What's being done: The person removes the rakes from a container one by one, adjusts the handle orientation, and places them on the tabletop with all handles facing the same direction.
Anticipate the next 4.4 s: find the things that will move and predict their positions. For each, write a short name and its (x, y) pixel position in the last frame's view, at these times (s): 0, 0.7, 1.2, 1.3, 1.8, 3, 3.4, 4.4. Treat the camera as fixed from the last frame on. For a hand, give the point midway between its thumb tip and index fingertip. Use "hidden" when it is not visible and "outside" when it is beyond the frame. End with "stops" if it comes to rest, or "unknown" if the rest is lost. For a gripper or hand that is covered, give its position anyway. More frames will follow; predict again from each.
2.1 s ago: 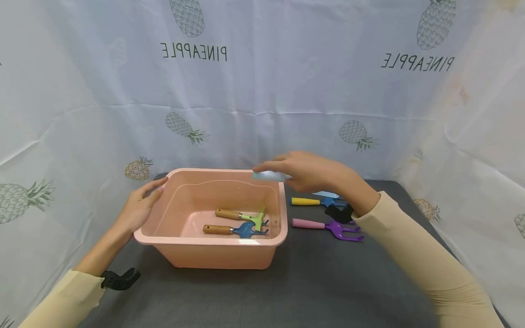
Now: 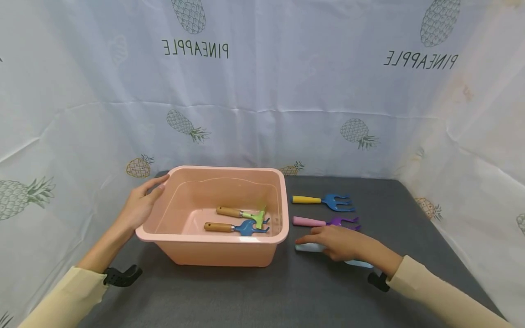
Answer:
right hand: (311, 251) (310, 256) (309, 258) (310, 258) (309, 256) (290, 188) (260, 177) (210, 188)

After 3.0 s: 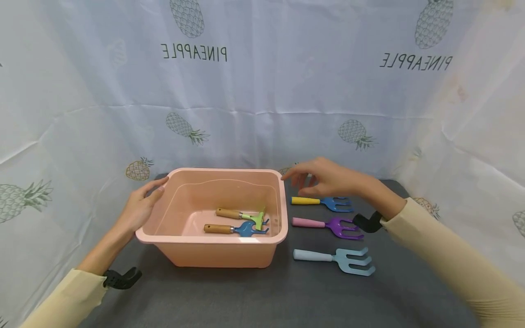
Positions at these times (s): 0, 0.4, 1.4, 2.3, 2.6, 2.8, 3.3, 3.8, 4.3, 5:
right hand: (289, 188) (259, 178) (209, 190) (211, 209) (216, 212) (224, 216) (218, 216) (220, 220) (216, 219) (210, 214)

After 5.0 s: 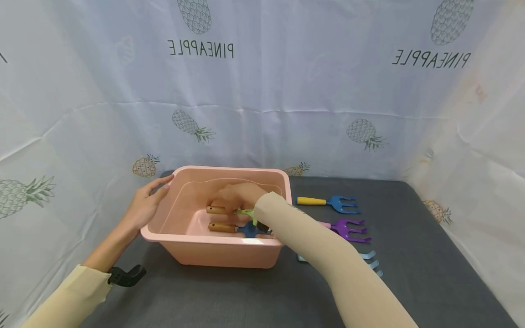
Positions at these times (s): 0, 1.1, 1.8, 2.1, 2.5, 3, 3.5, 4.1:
green rake with wooden handle: (236, 212) (234, 204) (233, 191) (233, 185) (247, 176) (280, 176) (309, 180) (338, 182)
right hand: (215, 213) (214, 204) (212, 188) (210, 183) (218, 178) (249, 177) (278, 181) (311, 179)

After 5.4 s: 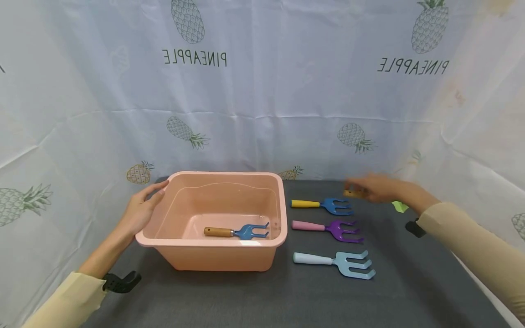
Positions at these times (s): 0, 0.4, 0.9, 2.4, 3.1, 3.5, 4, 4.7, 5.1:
green rake with wooden handle: (376, 198) (382, 207) (385, 213) (384, 217) stops
right hand: (355, 194) (363, 203) (371, 212) (366, 216) (367, 213) (364, 196) (328, 173) (251, 181) (219, 186)

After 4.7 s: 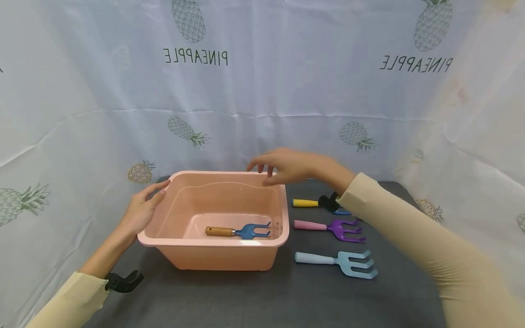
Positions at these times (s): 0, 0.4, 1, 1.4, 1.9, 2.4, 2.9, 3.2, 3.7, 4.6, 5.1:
blue rake with wooden handle: (238, 232) (238, 232) (238, 232) (238, 232) (238, 232) (238, 232) (238, 230) (237, 224) (233, 213) (236, 187) (277, 172)
right hand: (253, 181) (221, 186) (199, 203) (201, 215) (208, 223) (211, 233) (217, 232) (212, 227) (206, 214) (211, 186) (248, 170)

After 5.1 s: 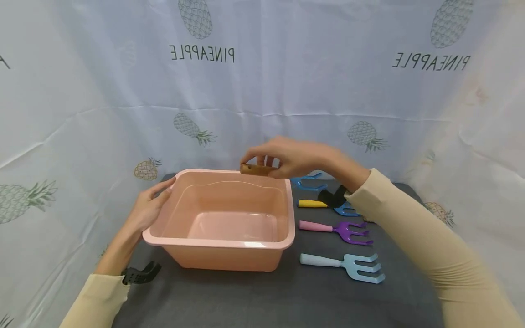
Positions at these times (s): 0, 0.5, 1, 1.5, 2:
blue rake with wooden handle: (284, 175) (350, 189) (395, 216) (421, 244) hidden
right hand: (254, 172) (319, 185) (367, 210) (398, 238) unknown

